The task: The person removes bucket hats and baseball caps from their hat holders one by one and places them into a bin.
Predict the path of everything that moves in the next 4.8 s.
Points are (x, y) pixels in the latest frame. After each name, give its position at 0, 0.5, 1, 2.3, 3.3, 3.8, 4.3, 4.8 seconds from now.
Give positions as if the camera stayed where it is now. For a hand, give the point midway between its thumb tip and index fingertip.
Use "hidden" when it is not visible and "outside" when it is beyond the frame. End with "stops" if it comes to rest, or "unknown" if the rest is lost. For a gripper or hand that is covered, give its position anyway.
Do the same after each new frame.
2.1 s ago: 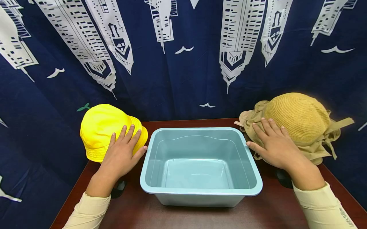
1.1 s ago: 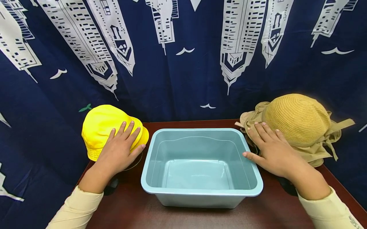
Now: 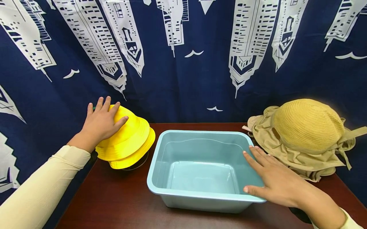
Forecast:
yellow bucket hat with green sprout: (123, 132) (123, 132) (125, 132) (123, 127) (138, 119) (148, 118) (177, 135) (199, 157)
left hand: (126, 110) (125, 110) (126, 111) (128, 109) (149, 99) (161, 97) (195, 123) (219, 152)

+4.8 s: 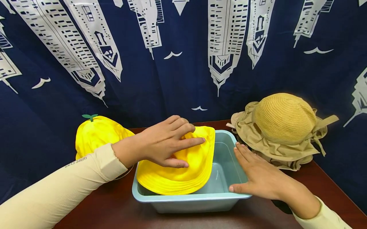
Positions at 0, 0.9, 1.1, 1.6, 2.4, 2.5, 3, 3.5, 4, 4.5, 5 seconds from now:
yellow bucket hat with green sprout: (179, 160) (188, 166) (186, 169) (189, 175) stops
yellow bucket hat with green sprout: (102, 139) (102, 139) (102, 139) (102, 139) (102, 139) (102, 139) (102, 139) (102, 139) (99, 144) stops
left hand: (200, 152) (206, 168) (206, 169) (209, 171) (185, 144) (177, 138) (139, 119) (110, 120) (112, 121) (114, 124) (115, 126)

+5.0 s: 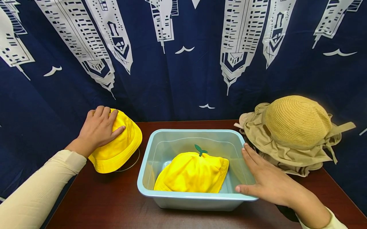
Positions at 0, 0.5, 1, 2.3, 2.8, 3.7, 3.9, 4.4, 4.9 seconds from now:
yellow bucket hat with green sprout: (114, 141) (115, 139) (113, 137) (117, 138) (113, 136) (115, 133) (116, 134) (121, 136) (119, 138)
left hand: (123, 119) (123, 120) (122, 120) (120, 119) (119, 119) (119, 112) (120, 112) (123, 118) (124, 121)

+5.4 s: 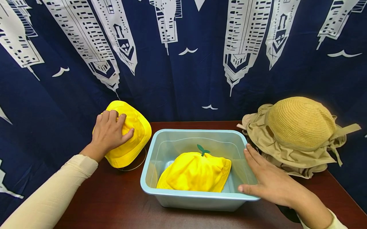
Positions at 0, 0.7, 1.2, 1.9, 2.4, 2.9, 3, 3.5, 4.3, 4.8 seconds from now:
yellow bucket hat with green sprout: (123, 134) (122, 132) (125, 134) (121, 125) (119, 125) (125, 121) (127, 121) (150, 119) (180, 134) (193, 151)
left hand: (129, 124) (130, 123) (127, 116) (120, 106) (122, 102) (131, 98) (136, 97) (163, 101) (195, 120) (211, 139)

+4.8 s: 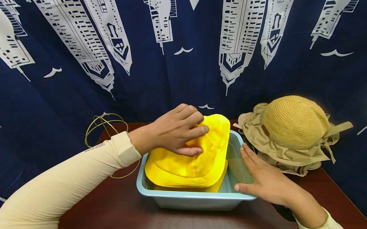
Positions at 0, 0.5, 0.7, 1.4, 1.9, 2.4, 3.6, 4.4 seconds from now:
yellow bucket hat with green sprout: (189, 151) (195, 163) (195, 166) (192, 171) (191, 168) stops
left hand: (208, 139) (214, 156) (214, 160) (213, 166) (190, 160) (162, 168) (158, 169) unknown

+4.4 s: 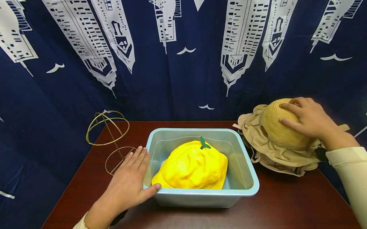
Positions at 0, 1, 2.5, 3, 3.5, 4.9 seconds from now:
straw hat with beige fabric brim: (288, 131) (288, 130) (274, 97) (250, 94) (227, 100) (191, 131)
right hand: (284, 113) (285, 111) (269, 84) (242, 89) (219, 106) (190, 158)

